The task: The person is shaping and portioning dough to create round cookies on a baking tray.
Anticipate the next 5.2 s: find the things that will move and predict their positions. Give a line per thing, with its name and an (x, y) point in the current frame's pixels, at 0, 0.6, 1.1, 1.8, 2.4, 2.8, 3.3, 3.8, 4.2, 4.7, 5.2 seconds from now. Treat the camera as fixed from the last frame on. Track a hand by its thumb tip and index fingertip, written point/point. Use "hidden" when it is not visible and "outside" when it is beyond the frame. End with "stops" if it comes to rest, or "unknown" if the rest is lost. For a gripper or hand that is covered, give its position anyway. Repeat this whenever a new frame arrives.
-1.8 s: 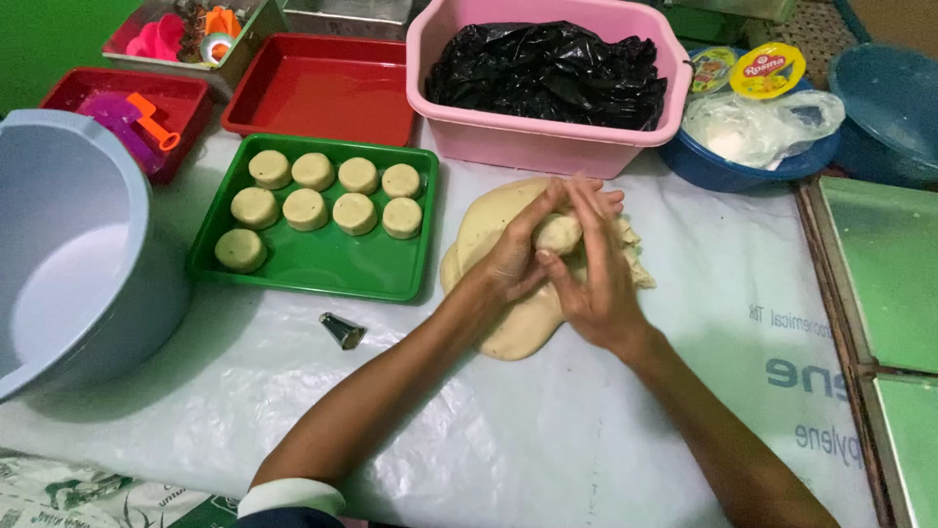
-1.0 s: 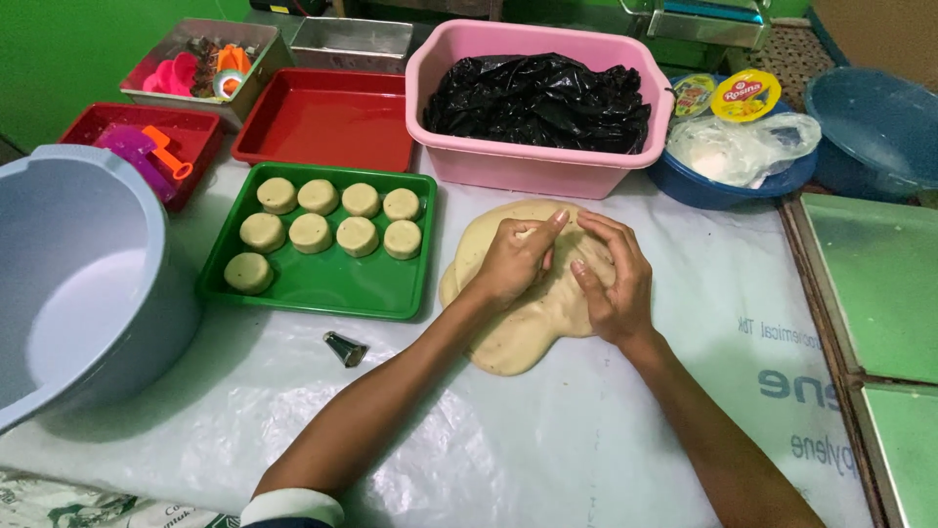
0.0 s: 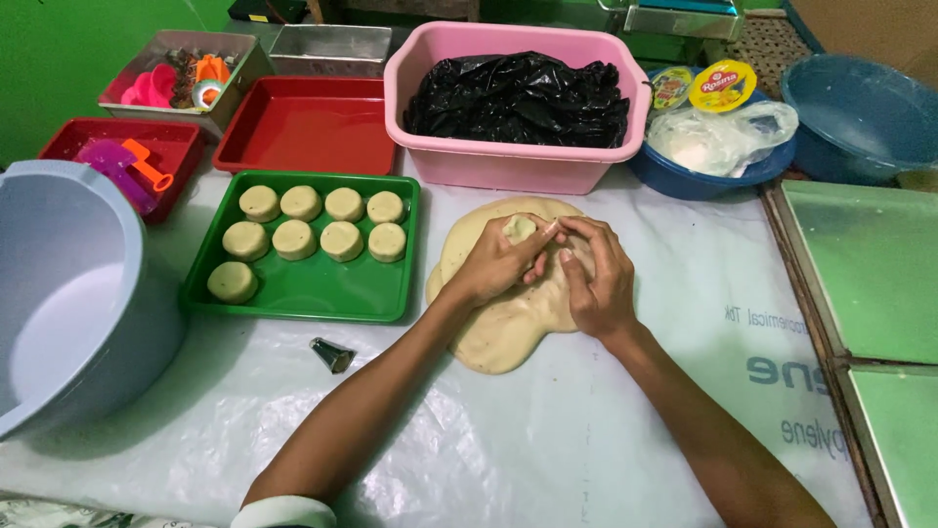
small piece of dough: (520, 236) (527, 239) (534, 241) (535, 239) (526, 251) (535, 255) (536, 252) (540, 252) (523, 262) (530, 257) (560, 262)
left hand: (553, 228)/(558, 238) (558, 250)/(566, 241) (561, 248)/(569, 231) (558, 263)/(566, 240) (505, 188)/(559, 243) (558, 236)/(569, 244) (563, 241)/(568, 239) (565, 255)/(576, 239) (534, 203)/(539, 272) (558, 224)/(526, 272) (558, 203)/(602, 258)
right hand: (565, 250)/(561, 224) (571, 247)/(560, 227) (566, 250)/(561, 225) (552, 263)/(558, 223) (560, 258)/(558, 225) (564, 257)/(558, 224) (564, 257)/(556, 226) (567, 253)/(561, 223) (570, 254)/(561, 222) (565, 260)/(563, 226) (561, 287)/(560, 236)

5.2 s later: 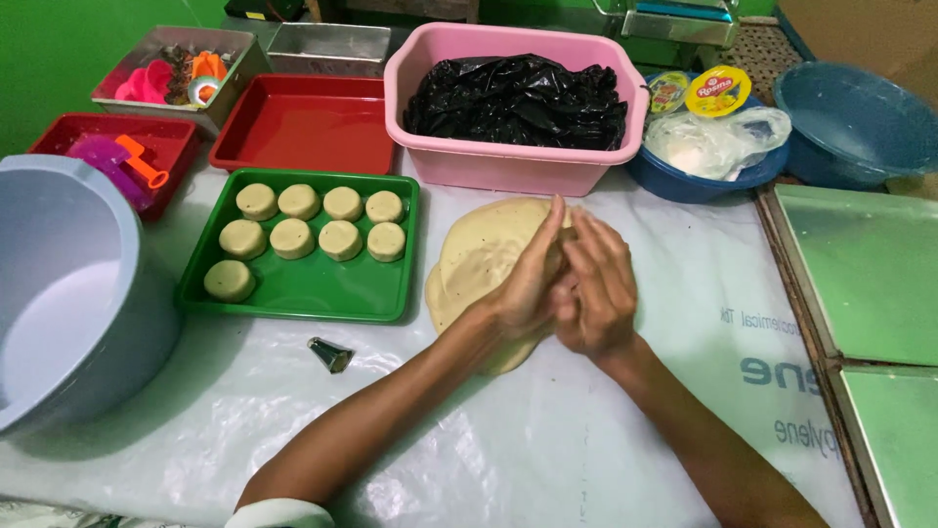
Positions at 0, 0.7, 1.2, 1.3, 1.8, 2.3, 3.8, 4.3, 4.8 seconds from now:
small piece of dough: (558, 262) (607, 270) (547, 256) (545, 263) (524, 246) (526, 257) (535, 281) (538, 298) (523, 276)
left hand: (557, 203)/(601, 258) (548, 208)/(588, 227) (547, 211)/(571, 197) (564, 233)/(574, 196) (563, 224)/(556, 257) (531, 202)/(547, 260) (532, 267)/(542, 273) (537, 294)/(537, 290) (514, 257)/(517, 267)
right hand: (560, 287)/(558, 236) (579, 230)/(586, 286) (543, 273)/(542, 220) (532, 271)/(538, 211) (553, 273)/(570, 205) (535, 284)/(545, 224) (515, 298)/(523, 252) (499, 315)/(508, 273) (510, 303)/(512, 244)

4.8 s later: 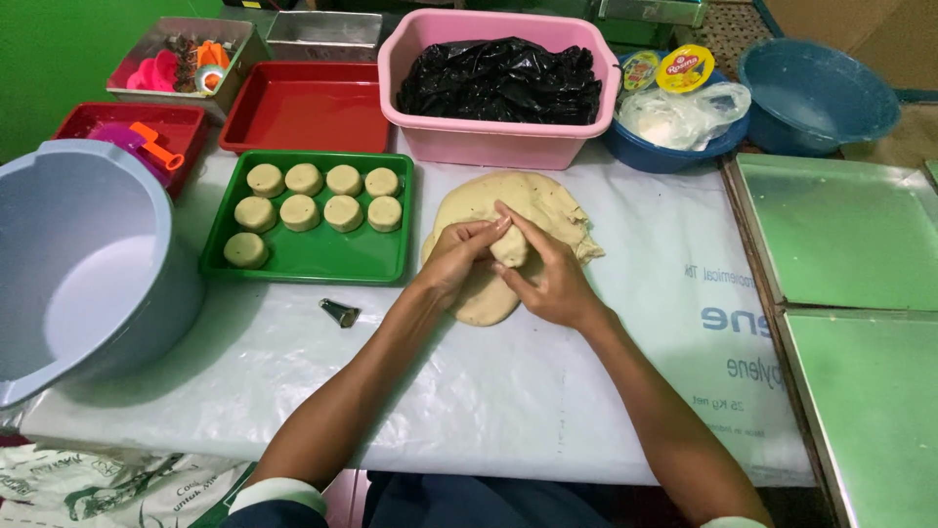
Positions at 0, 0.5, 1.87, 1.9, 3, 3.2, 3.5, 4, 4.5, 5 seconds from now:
small piece of dough: (509, 245) (515, 250) (527, 249) (525, 248) (530, 256) (530, 253) (523, 245) (530, 255) (533, 255) (518, 245)
left hand: (501, 228)/(505, 239) (540, 263)/(532, 255) (541, 265)/(513, 194) (541, 264)/(513, 191) (545, 270)/(525, 211) (543, 270)/(522, 211) (530, 255)/(509, 188) (516, 231)/(509, 205) (539, 265)/(523, 218) (526, 242)/(515, 196)
right hand: (497, 267)/(497, 213) (511, 275)/(506, 204) (503, 261)/(511, 235) (504, 263)/(510, 231) (505, 257)/(509, 244) (501, 258)/(511, 241) (521, 268)/(509, 206) (501, 269)/(532, 233) (509, 264)/(517, 252) (504, 268)/(510, 208)

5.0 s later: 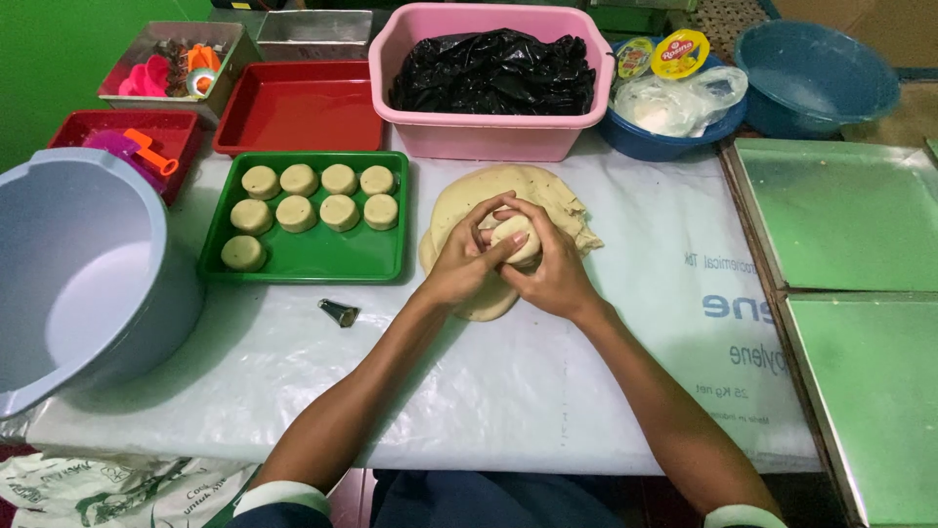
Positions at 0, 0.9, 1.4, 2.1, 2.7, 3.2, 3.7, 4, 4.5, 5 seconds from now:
small piece of dough: (514, 239) (511, 241) (496, 255) (508, 228) (507, 238) (519, 249) (512, 253) (502, 255) (475, 255) (481, 255)
left hand: (522, 236)/(510, 190) (508, 223)/(510, 203) (488, 198)/(511, 222) (514, 223)/(516, 221) (518, 231)/(516, 231) (526, 235)/(529, 256) (525, 240)/(526, 247) (509, 229)/(521, 231) (475, 204)/(491, 256) (488, 211)/(494, 262)
right hand: (501, 263)/(505, 202) (504, 266)/(510, 192) (497, 262)/(502, 242) (525, 225)/(528, 217) (499, 269)/(509, 188) (503, 258)/(497, 228) (491, 262)/(492, 232) (480, 283)/(499, 202) (524, 227)/(515, 200) (517, 231)/(506, 212)

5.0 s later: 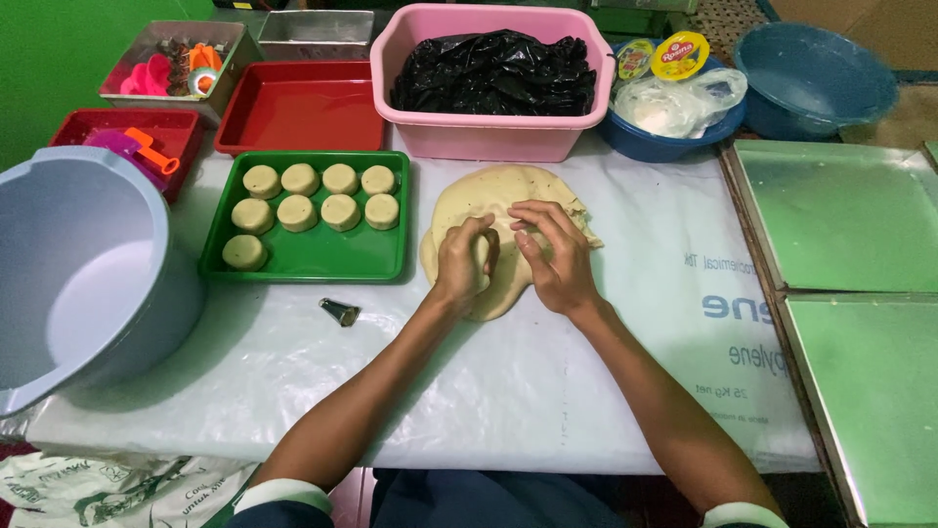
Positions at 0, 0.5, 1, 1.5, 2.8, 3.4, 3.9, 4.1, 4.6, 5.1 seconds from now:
small piece of dough: (481, 255) (525, 254) (560, 249) (531, 224) (504, 229) stops
left hand: (487, 212)/(494, 263) (475, 200)/(518, 215) (485, 204)/(523, 231) (498, 212)/(518, 225) (519, 219)/(515, 237) (514, 223)/(514, 234) (520, 213)/(518, 234) (519, 215)/(517, 232) (522, 232)/(512, 227) (511, 216)/(515, 215)
right hand: (517, 231)/(506, 212) (497, 245)/(498, 219) (530, 214)/(544, 259) (525, 229)/(515, 207) (496, 259)/(503, 197) (516, 242)/(512, 184) (493, 271)/(518, 185) (492, 275)/(506, 191) (504, 251)/(503, 200) (493, 262)/(501, 192)

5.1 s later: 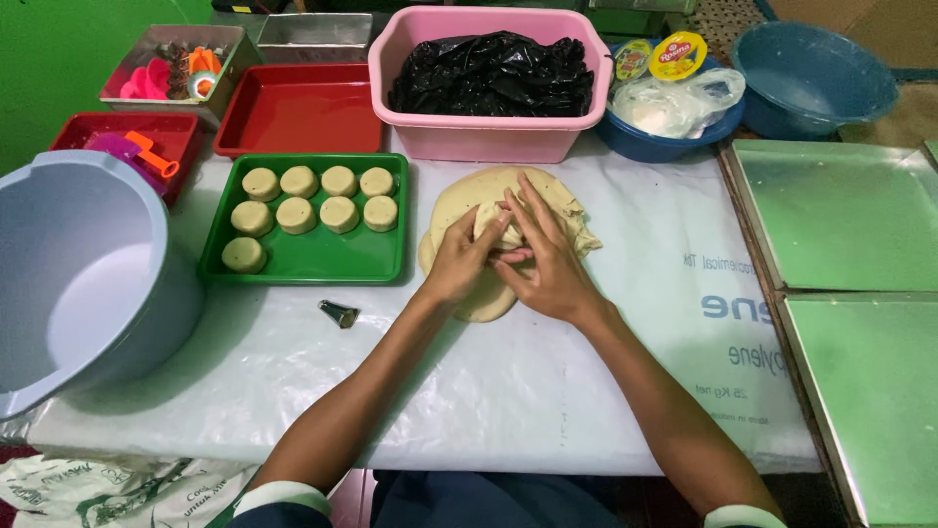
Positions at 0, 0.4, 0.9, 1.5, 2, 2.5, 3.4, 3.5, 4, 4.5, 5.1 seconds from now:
small piece of dough: (498, 226) (496, 228) (501, 239) (496, 228) (498, 245) (478, 251) (553, 245) (548, 243) (512, 249) (508, 265) (508, 263)
left hand: (511, 215)/(516, 214) (509, 222)/(517, 202) (514, 225)/(519, 210) (476, 204)/(503, 200) (494, 212)/(510, 216) (479, 195)/(484, 246) (466, 191)/(523, 210) (454, 178)/(511, 197) (439, 191)/(495, 168) (481, 224)/(499, 157) (498, 241)/(480, 132)
right hand: (493, 262)/(502, 191) (495, 259)/(508, 192) (504, 248)/(510, 192) (500, 245)/(503, 197) (487, 265)/(492, 220) (498, 248)/(512, 194) (526, 219)/(517, 215) (525, 221)/(516, 210) (529, 191)/(513, 132) (527, 226)/(507, 167) (527, 245)/(497, 204)

